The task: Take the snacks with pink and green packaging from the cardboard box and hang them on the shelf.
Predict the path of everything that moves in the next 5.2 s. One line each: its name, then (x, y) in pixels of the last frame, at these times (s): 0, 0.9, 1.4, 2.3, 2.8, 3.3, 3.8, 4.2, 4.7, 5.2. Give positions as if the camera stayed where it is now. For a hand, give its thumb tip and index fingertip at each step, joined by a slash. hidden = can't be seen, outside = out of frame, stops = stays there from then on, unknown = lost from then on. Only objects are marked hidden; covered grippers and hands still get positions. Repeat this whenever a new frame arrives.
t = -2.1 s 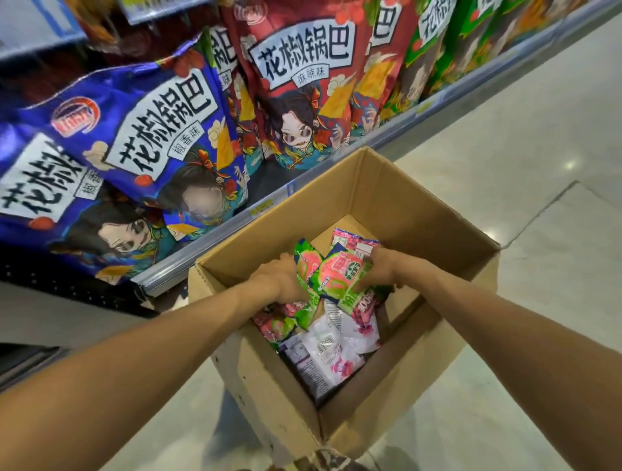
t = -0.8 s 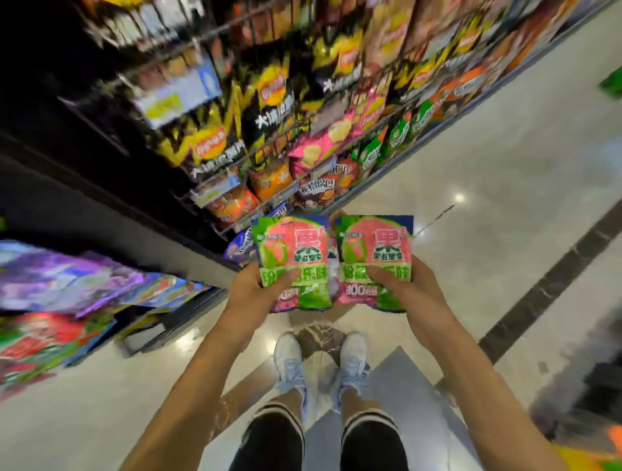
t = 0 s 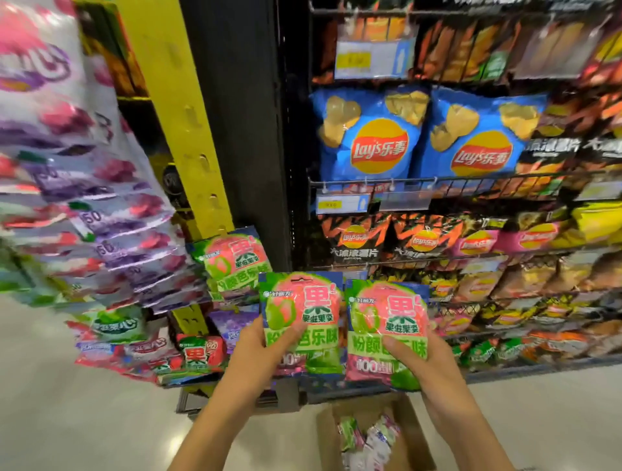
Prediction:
pink and green guava candy packet: (302, 322) (155, 277) (141, 259) (164, 258) (195, 247) (199, 215) (206, 222) (210, 228) (220, 231) (218, 223)
pink and green guava candy packet: (386, 333) (230, 277) (217, 232) (226, 245) hidden hidden hidden hidden hidden hidden
left hand: (304, 320)/(304, 315) (116, 266)/(137, 262) (101, 246)/(122, 239) (124, 245)/(142, 244) (157, 229)/(168, 225) (160, 189)/(161, 181) (173, 197)/(180, 195) (179, 204)/(184, 197) (196, 215)/(198, 207) (200, 234)/(181, 200)
right hand: (379, 333)/(388, 308) (221, 277)/(227, 256) (214, 225)/(212, 212) (211, 255)/(210, 251) (203, 85)/(213, 56) (181, 65)/(165, 53) (182, 64)/(173, 58) (182, 63)/(175, 56) (188, 61)/(184, 55) (205, 84)/(201, 68)

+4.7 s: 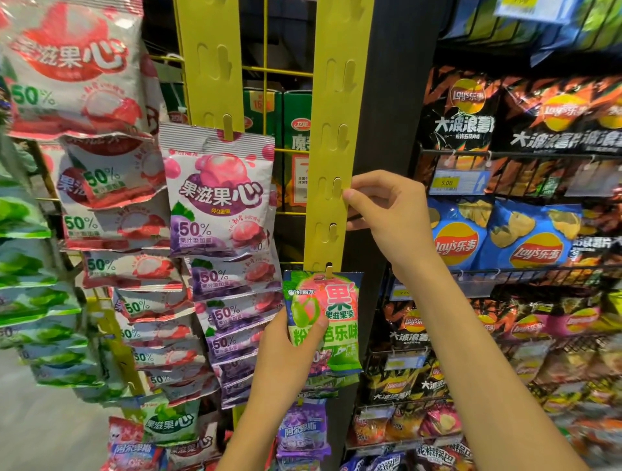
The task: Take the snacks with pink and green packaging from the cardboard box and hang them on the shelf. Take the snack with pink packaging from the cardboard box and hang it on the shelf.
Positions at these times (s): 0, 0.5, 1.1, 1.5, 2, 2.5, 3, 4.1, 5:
left hand: (325, 314)/(323, 305) (332, 333)/(311, 299) (451, 342)/(450, 285) (565, 413)/(555, 361) (545, 424)/(544, 389) outside outside outside outside
right hand: (348, 191)/(343, 186) (357, 207)/(354, 195) (466, 331)/(474, 280) (586, 428)/(587, 356) (598, 463)/(601, 412) outside outside outside outside

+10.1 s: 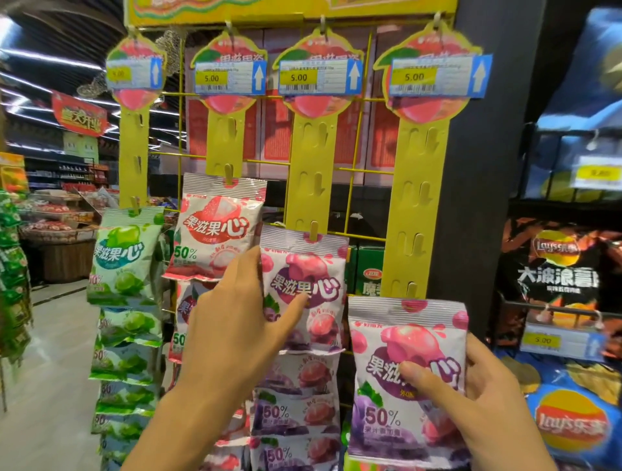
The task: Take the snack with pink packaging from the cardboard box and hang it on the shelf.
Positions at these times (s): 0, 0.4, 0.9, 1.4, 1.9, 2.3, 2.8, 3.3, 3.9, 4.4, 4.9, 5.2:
pink and white grape candy packet: (302, 289) (274, 311) (274, 311) (274, 311) (274, 311) (274, 311) (274, 311) (274, 311) (274, 311) (274, 311) hidden hidden
pink and white grape candy packet: (407, 382) (342, 289) (313, 235) (307, 229) (305, 233) (304, 230) (309, 232) (305, 245) (308, 249) (305, 246) hidden hidden
left hand: (312, 291)/(264, 245) (280, 181)/(272, 153) (299, 115)/(301, 95) (292, 128)/(305, 103) (292, 129)/(301, 107) (293, 132)/(301, 113) (294, 132)/(302, 120) (300, 137)/(305, 127) (296, 189)/(293, 145) (445, 339)/(448, 276) outside outside
right hand: (401, 381)/(407, 328) (332, 280)/(371, 210) (298, 219)/(363, 140) (292, 212)/(325, 169) (295, 217)/(325, 172) (291, 213)/(327, 166) (299, 210)/(320, 170) (294, 226)/(319, 184) (303, 256)/(328, 206) (500, 377)/(545, 282) outside outside

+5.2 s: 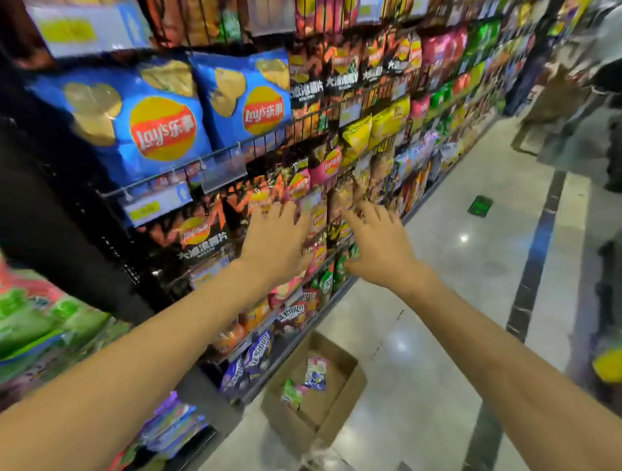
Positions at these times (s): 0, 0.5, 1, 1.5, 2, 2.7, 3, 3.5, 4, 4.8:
pink and green guava candy packet: (292, 394) (292, 394) (292, 394) (292, 394) (307, 391) (307, 396) (303, 393) (305, 380) (284, 344) (145, 394)
pink and green guava candy packet: (315, 373) (315, 373) (315, 373) (315, 381) (322, 384) (322, 383) (319, 378) (331, 367) (330, 332) (250, 337)
left hand: (313, 248)/(303, 212) (299, 351)/(296, 338) (299, 390)/(304, 369) (298, 393)/(301, 379) (303, 383)/(303, 368) (302, 397)/(307, 376) (305, 394)/(302, 379) (304, 383)/(300, 381) (285, 347)/(283, 343) (164, 367)/(156, 355)
right hand: (341, 261)/(343, 207) (332, 357)/(334, 333) (321, 376)/(314, 360) (319, 376)/(316, 361) (328, 389)/(323, 377) (321, 385)/(331, 367) (321, 377)/(324, 370) (335, 377)/(335, 364) (329, 343)/(331, 333) (257, 326)/(252, 315)

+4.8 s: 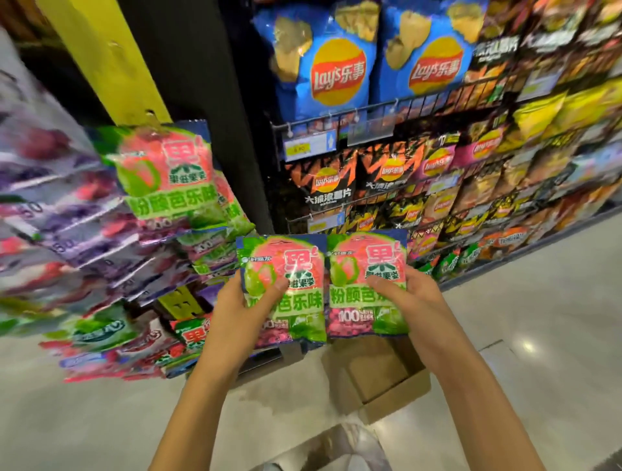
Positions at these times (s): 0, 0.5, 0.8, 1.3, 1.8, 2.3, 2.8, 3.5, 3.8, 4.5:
pink and green guava candy packet: (283, 289) outside outside outside outside outside outside outside outside (1, 12)
pink and green guava candy packet: (367, 284) (214, 255) (169, 207) (96, 103) (116, 123) (116, 114) (150, 110) stops
left hand: (286, 279)/(281, 268) (99, 255)/(108, 241) (30, 218)/(64, 208) outside outside outside (40, 77)/(46, 72) (101, 43)/outside (120, 39)/outside (95, 22)/outside
right hand: (366, 280)/(363, 268) (235, 246)/(234, 225) (198, 198)/(196, 170) (138, 98)/(142, 82) (143, 116)/(155, 109) (135, 128)/(149, 122) outside outside outside outside

